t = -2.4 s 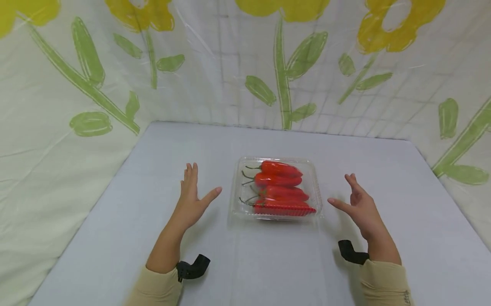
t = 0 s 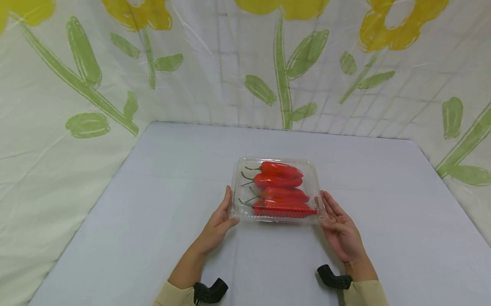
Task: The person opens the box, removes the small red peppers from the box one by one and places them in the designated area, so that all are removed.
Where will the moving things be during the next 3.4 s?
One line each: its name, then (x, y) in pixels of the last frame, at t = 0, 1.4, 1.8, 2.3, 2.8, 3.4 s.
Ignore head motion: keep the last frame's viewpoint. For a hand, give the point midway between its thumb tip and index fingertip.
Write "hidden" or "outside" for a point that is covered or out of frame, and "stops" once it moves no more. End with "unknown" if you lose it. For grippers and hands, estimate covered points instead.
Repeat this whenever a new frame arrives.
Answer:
clear plastic clamshell box: (277, 190) (275, 189) (276, 188) (276, 187) (277, 184) (276, 173)
left hand: (231, 203) (231, 200) (231, 200) (230, 196) (225, 177) (230, 157)
right hand: (320, 207) (318, 205) (318, 204) (319, 200) (323, 180) (316, 158)

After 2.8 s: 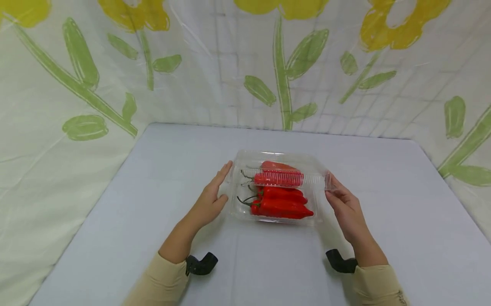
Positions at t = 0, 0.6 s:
clear plastic clamshell box: (277, 186) (276, 175)
left hand: (224, 179) (229, 158)
right hand: (324, 182) (316, 159)

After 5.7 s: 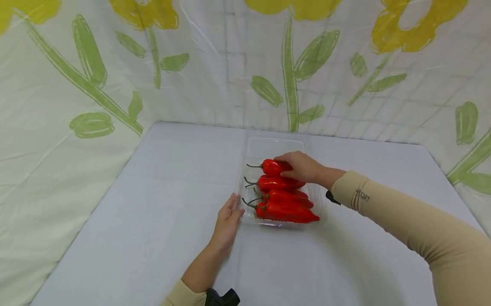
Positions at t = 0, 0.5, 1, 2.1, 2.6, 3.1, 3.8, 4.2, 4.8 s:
small red pepper: (282, 168) (283, 168) (293, 164) (324, 148) (333, 145) (331, 149) (328, 153) stops
right hand: (275, 169) (275, 165) (286, 157) (323, 136) (333, 134) unknown

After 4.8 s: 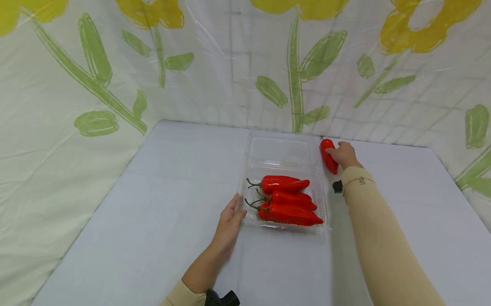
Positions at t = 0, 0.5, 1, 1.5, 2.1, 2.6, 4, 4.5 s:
right hand: (332, 147) (335, 139) (329, 137) (313, 144) (295, 157) (283, 167) (269, 185) (270, 186)

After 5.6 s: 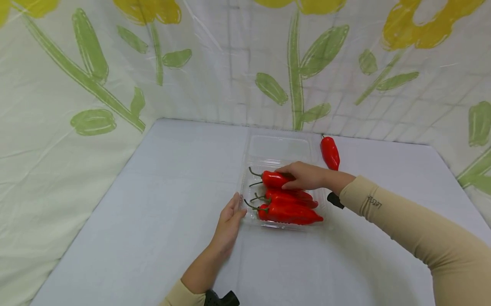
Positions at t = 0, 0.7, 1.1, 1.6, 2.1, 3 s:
small red pepper: (283, 180) (283, 176) (287, 171) (299, 161) (312, 154) (344, 145)
right hand: (274, 184) (275, 175) (282, 169) (293, 159) (309, 149) (344, 137)

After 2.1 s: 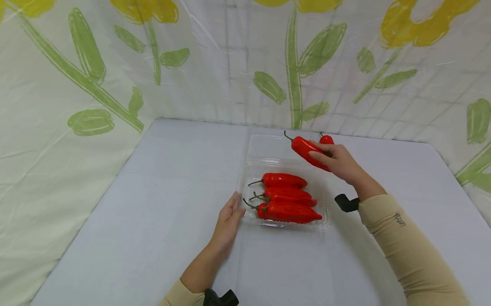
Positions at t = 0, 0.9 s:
small red pepper: (311, 153) (343, 143)
right hand: (307, 148) (343, 136)

